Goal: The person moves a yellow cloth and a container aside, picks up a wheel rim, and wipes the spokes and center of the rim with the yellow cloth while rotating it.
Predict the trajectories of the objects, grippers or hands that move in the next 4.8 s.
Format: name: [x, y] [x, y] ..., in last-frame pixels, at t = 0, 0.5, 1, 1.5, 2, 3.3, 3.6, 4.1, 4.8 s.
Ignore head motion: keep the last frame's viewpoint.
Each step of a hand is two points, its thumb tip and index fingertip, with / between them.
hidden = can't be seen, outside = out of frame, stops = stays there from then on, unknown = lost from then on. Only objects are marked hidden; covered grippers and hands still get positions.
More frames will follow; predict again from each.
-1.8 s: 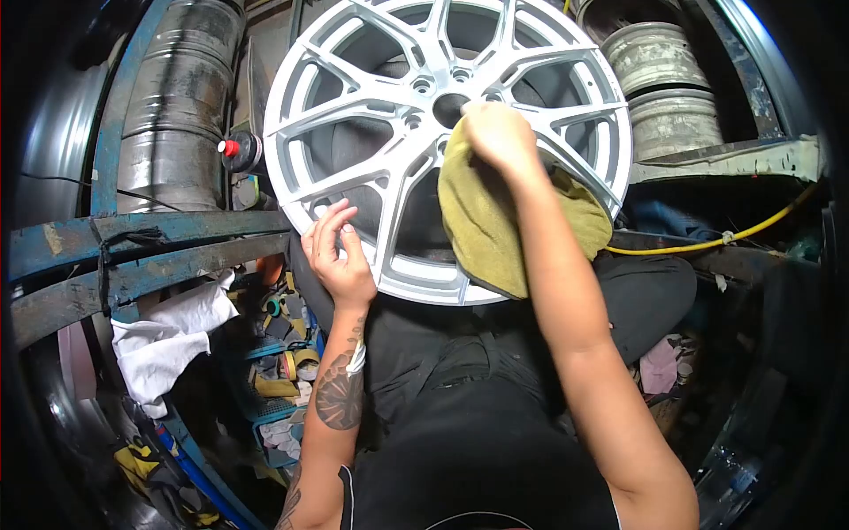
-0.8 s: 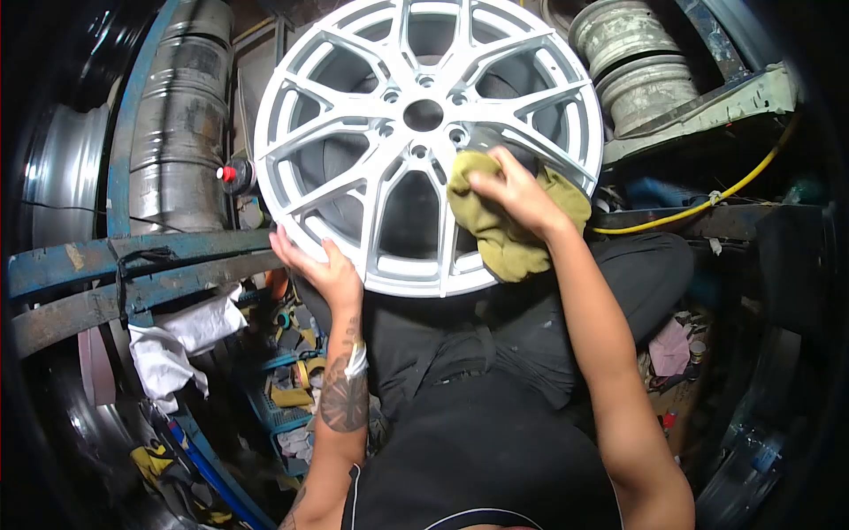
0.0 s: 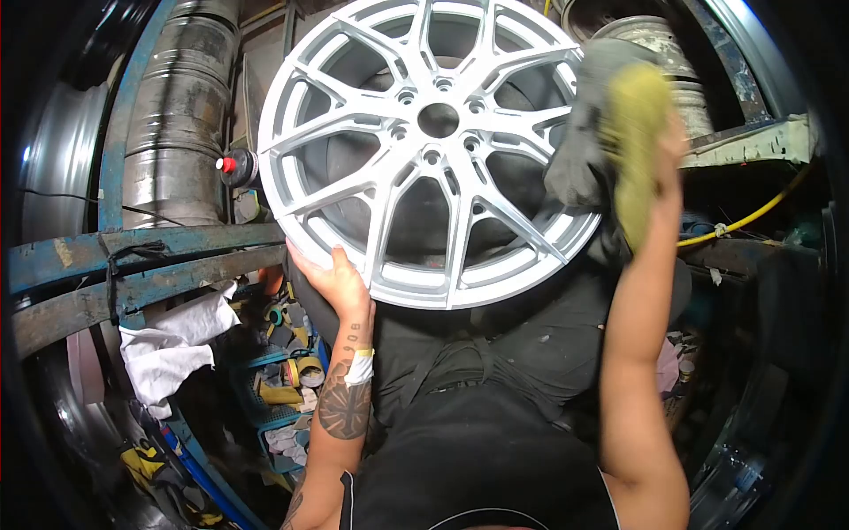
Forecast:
yellow and grey cloth: [613, 139] [528, 166] [681, 195] [509, 162] [503, 164] [527, 209] [536, 210] [563, 217] [548, 203]
left hand: [337, 248]/[290, 234] [311, 234]/[271, 204] [282, 163]/[274, 134] [277, 158]/[272, 139] stops
right hand: [641, 106]/[622, 81] [527, 119]/[547, 122] [721, 187]/[710, 145] [456, 164]/[468, 155] [459, 150]/[471, 142] [448, 198]/[477, 149] [449, 219]/[474, 160] [524, 223]/[560, 174] [463, 234]/[487, 185]

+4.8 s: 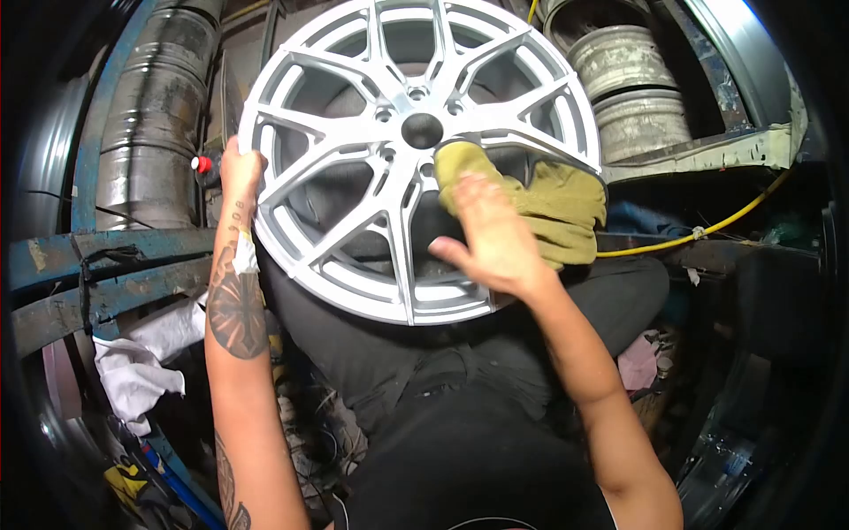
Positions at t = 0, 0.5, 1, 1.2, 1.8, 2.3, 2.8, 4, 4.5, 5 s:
yellow and grey cloth: [531, 205] [520, 208] [520, 210] [519, 215] [528, 198] [518, 208] [534, 213] [528, 222] [531, 237] [629, 247]
right hand: [446, 237]/[469, 187] [432, 219]/[455, 175] [464, 206]/[459, 182] [512, 169]/[500, 146] [466, 207]/[469, 193] [453, 191]/[448, 186] [450, 189]/[454, 187] [492, 167]/[491, 159] [532, 183]/[518, 176] [716, 297]/[685, 231]

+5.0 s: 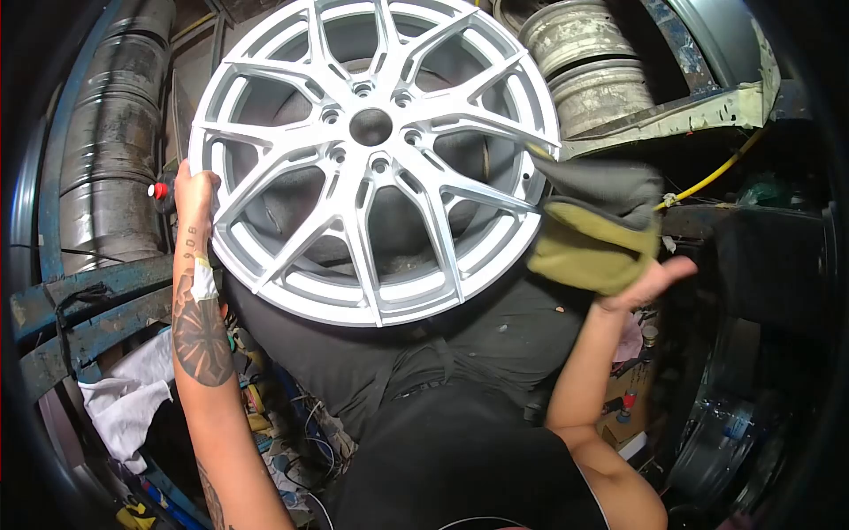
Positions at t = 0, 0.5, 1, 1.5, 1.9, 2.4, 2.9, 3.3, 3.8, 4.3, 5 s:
yellow and grey cloth: [597, 223] [616, 235] [465, 198] [445, 206] [445, 198] [480, 218] [565, 310] [504, 228] [469, 232] [437, 266] [512, 252]
left hand: [210, 179]/[209, 161] [209, 176]/[206, 160] [204, 164]/[194, 157] [207, 163]/[201, 159] [197, 157]/[185, 146] [432, 234]/[414, 218] [559, 390]/[570, 357] [499, 323]/[506, 275] [449, 332]/[469, 306] [479, 350]/[504, 334] [518, 366]/[541, 354]
right hand: [696, 265]/[655, 200] [682, 269]/[675, 234] [506, 207]/[505, 192] [410, 222]/[438, 155] [403, 216]/[435, 157] [459, 234]/[456, 193] [621, 251]/[620, 218] [459, 221]/[447, 190] [426, 223]/[425, 183] [410, 270]/[388, 233] [479, 246]/[467, 202]

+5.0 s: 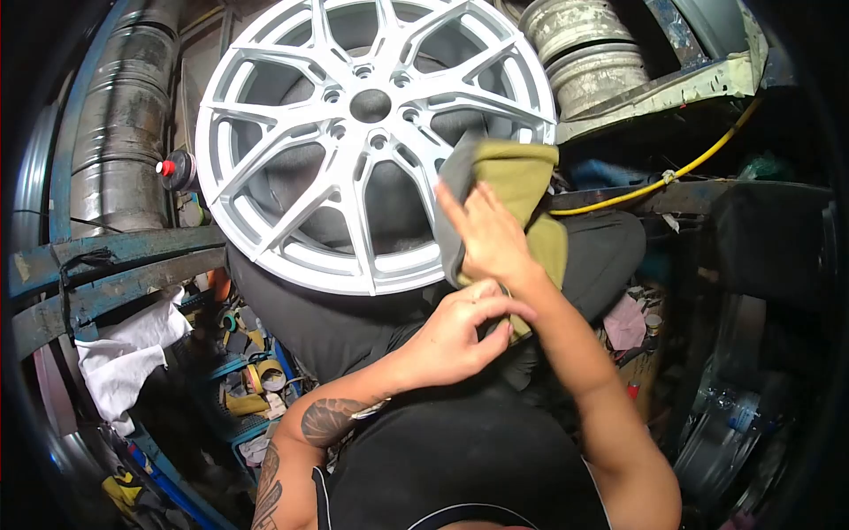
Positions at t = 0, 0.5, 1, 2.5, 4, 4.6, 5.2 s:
silver alloy wheel rim: [371, 113] [371, 113] [371, 113] [371, 113] [370, 110] [360, 105] [350, 105]
yellow and grey cloth: [504, 219] [492, 248] [521, 273] [565, 238] [457, 168] [445, 63] [322, 71]
left hand: [509, 332]/[532, 319] [485, 373]/[513, 361] [548, 387]/[587, 376] [592, 383]/[610, 389] [251, 209]/[255, 201] stops
right hand: [474, 217]/[462, 173] [484, 245]/[488, 187] [508, 222]/[517, 191] [514, 190]/[525, 151] [385, 151]/[427, 138] [449, 36]/[432, 36] [280, 66]/[289, 29]

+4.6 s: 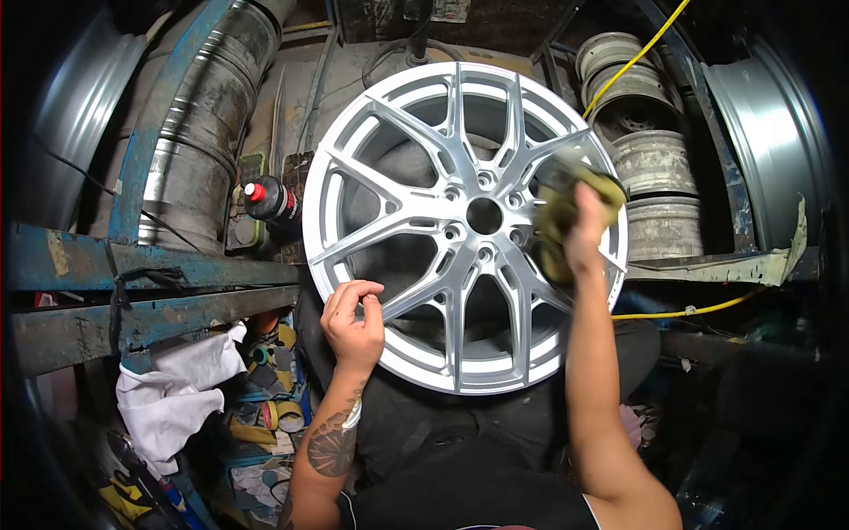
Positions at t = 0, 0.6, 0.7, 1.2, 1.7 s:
yellow and grey cloth: [573, 215] [460, 172] [468, 175] [430, 168] [476, 197]
left hand: [368, 296]/[376, 290] [374, 294]/[381, 290] [376, 294]/[383, 291] [376, 292]/[381, 288] [412, 256]/[418, 215]
right hand: [587, 195]/[567, 181] [421, 148]/[436, 108] [421, 148]/[433, 106] [416, 145]/[431, 104] [462, 244]/[457, 218]

